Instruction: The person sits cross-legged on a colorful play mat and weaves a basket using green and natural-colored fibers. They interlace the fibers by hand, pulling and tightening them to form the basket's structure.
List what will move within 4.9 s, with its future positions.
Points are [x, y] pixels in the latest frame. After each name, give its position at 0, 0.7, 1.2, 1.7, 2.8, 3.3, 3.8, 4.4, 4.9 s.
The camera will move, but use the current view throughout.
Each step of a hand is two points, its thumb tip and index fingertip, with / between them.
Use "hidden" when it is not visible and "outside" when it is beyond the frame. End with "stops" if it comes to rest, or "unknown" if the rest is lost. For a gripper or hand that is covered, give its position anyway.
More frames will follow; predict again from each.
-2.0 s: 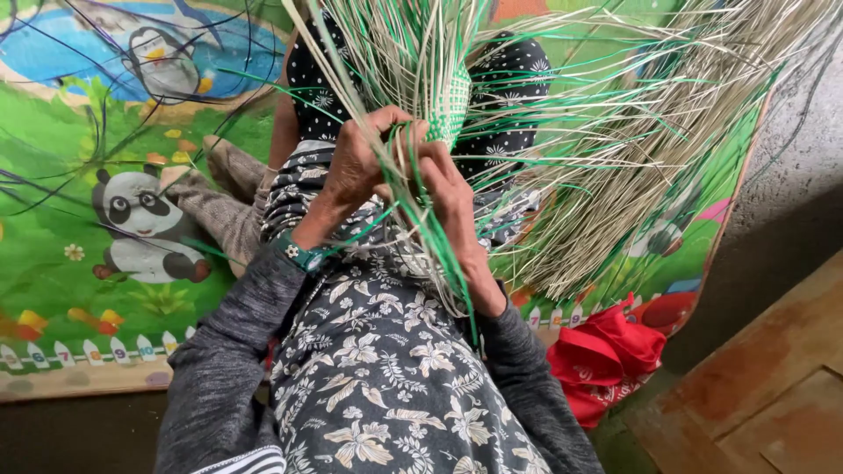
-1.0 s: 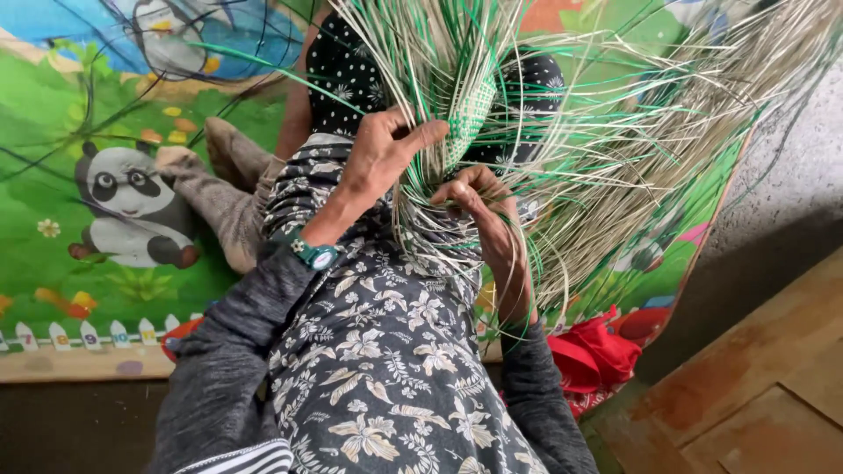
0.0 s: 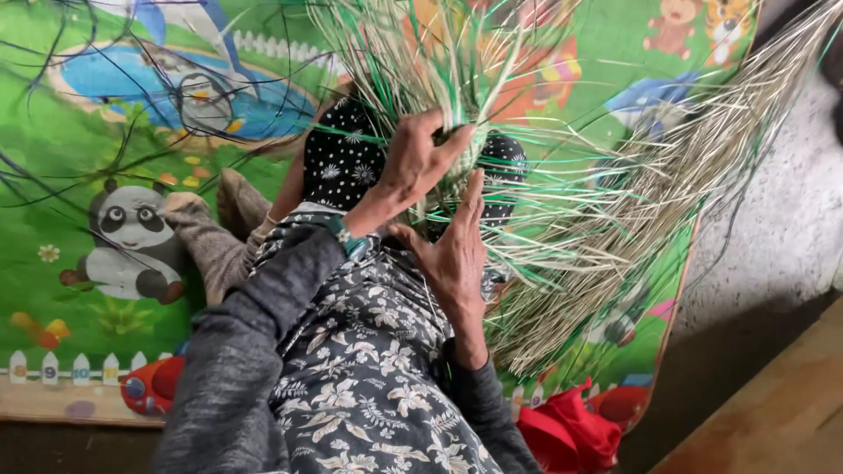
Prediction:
partly woven green and natural fiber basket: [454, 142] [475, 88] [463, 71] [456, 78] [469, 137] [490, 123] [437, 116] [444, 107] [436, 103]
left hand: [470, 132]/[440, 146] [469, 142]/[456, 10] [282, 87]/[262, 98] [426, 110]/[429, 115] [369, 191]/[361, 187] [402, 80]/[400, 86] [307, 100]/[272, 89] [449, 129]/[425, 148] [436, 130]/[429, 132]
right hand: [384, 226]/[483, 167] [457, 141]/[504, 104] [454, 134]/[480, 99] [452, 144]/[484, 106] [451, 225]/[484, 171] [448, 229]/[479, 183] [427, 219]/[440, 168] [410, 198]/[444, 153] [438, 141]/[426, 113]

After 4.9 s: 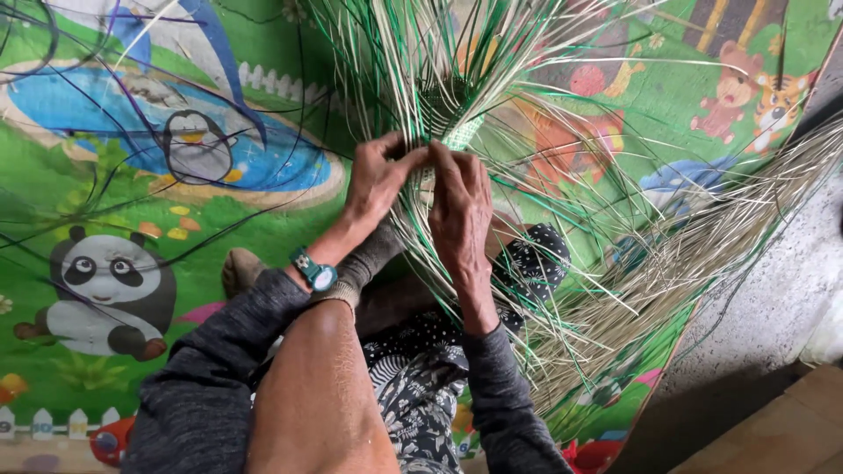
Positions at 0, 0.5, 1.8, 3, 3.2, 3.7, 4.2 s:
partly woven green and natural fiber basket: [444, 125] [445, 115] [437, 113] [430, 124] [433, 119] [447, 118] [444, 168]
left hand: [439, 153]/[430, 152] [434, 147]/[421, 155] [410, 129]/[386, 148] [406, 135]/[377, 150] [411, 139]/[373, 153] [474, 94]/[443, 108] [423, 202]/[421, 212]
right hand: [441, 172]/[432, 142] [428, 149]/[431, 142] [426, 175]/[450, 145] [534, 148]/[579, 97] [429, 159]/[440, 129] [494, 96]/[498, 103] [428, 199]/[429, 195]

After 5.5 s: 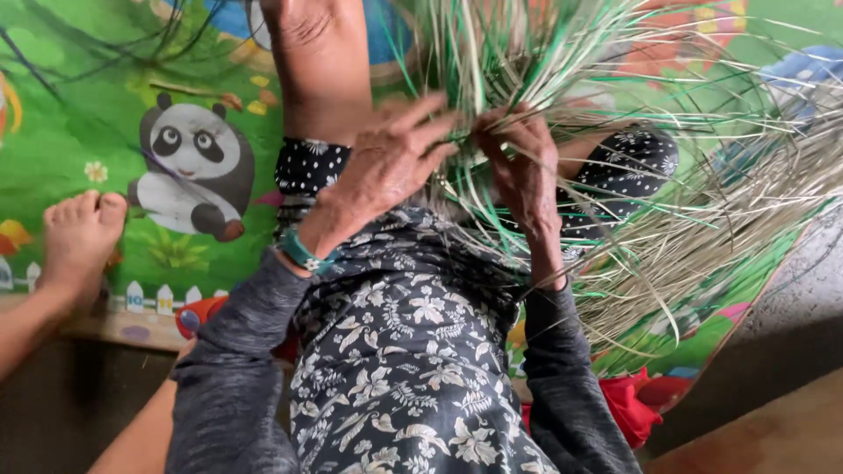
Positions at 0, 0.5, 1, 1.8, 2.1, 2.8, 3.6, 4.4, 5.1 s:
partly woven green and natural fiber basket: [498, 112] [507, 90] [499, 105] [513, 101] [514, 96] [513, 95] [508, 107] [499, 94] [502, 96]
left hand: [443, 145]/[444, 130] [352, 92]/[357, 84] [248, 1]/outside [486, 140]/[481, 127] [485, 128]/[484, 130] [467, 130]/[477, 138] [474, 146]/[474, 145] [463, 142]/[464, 142] [463, 135]/[464, 147]
right hand: [476, 134]/[477, 130] [484, 124]/[484, 124] [488, 140]/[488, 140] [501, 126]/[502, 126] [500, 124]/[497, 122] [491, 134]/[490, 133] [480, 143]/[477, 143] [475, 141]/[485, 113] [468, 149]/[465, 141]

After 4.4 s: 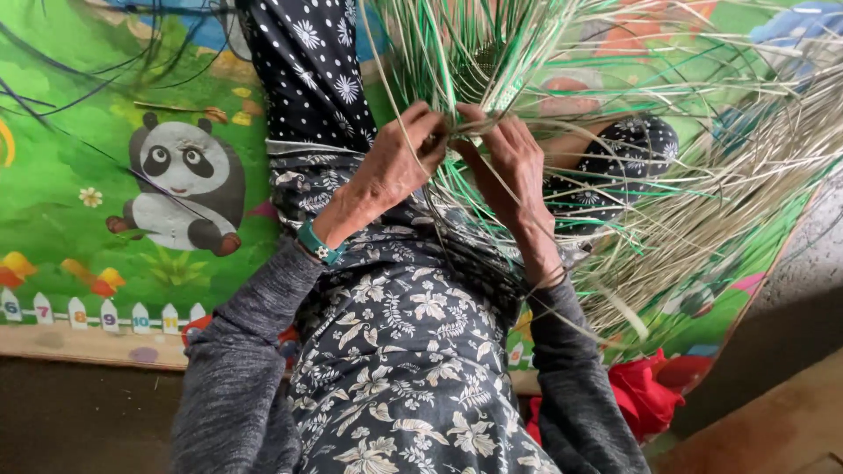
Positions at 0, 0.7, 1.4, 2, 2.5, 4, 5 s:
right hand: [457, 138]/[463, 109] [453, 146]/[449, 139] [485, 138]/[498, 132] [449, 125]/[451, 117] [444, 160]/[442, 149] [458, 139]/[452, 133] [471, 136]/[466, 132]

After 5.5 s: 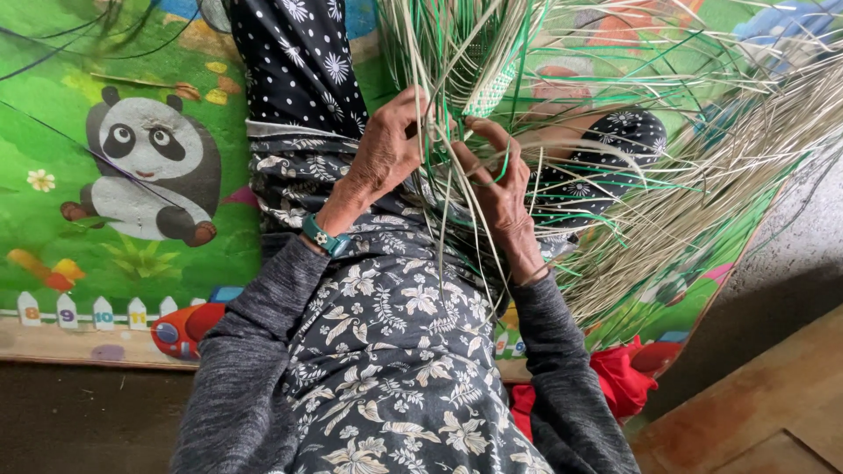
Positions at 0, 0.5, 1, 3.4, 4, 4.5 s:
partly woven green and natural fiber basket: [472, 86] [469, 76] [478, 70] [485, 82] [483, 71] [493, 77]
left hand: [442, 125]/[445, 125] [451, 134]/[449, 123] [456, 129]/[447, 131] [482, 92]/[465, 99] [498, 41]/[495, 45] unknown
right hand: [457, 151]/[456, 144] [464, 113]/[464, 115] [468, 142]/[471, 137] [784, 125]/outside [433, 183]/[486, 130] [499, 187]/[507, 127]

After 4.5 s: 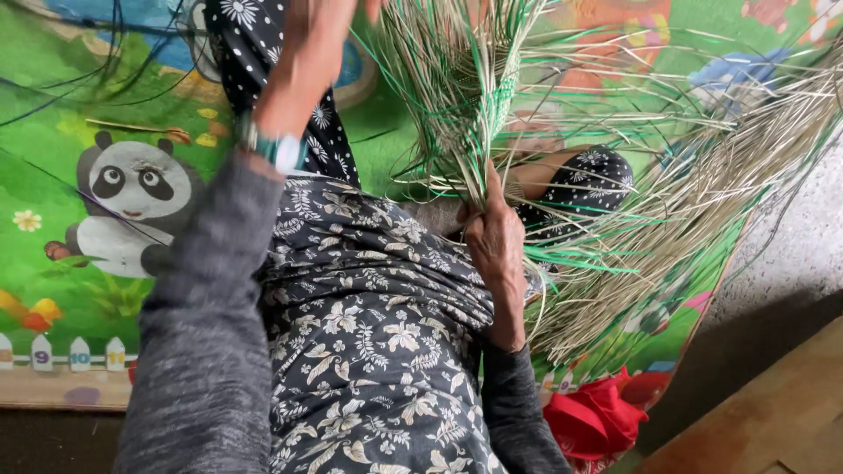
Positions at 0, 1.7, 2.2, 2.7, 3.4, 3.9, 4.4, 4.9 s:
partly woven green and natural fiber basket: [472, 112] [519, 79] [521, 125] [495, 144] [510, 144] [497, 158] [505, 168] [497, 126]
right hand: [481, 212]/[487, 157] [447, 187]/[466, 156] [430, 223]/[439, 208] [430, 213]/[457, 191] [506, 207]/[514, 199] [532, 77]/[612, 59] outside [544, 117]/[588, 85]

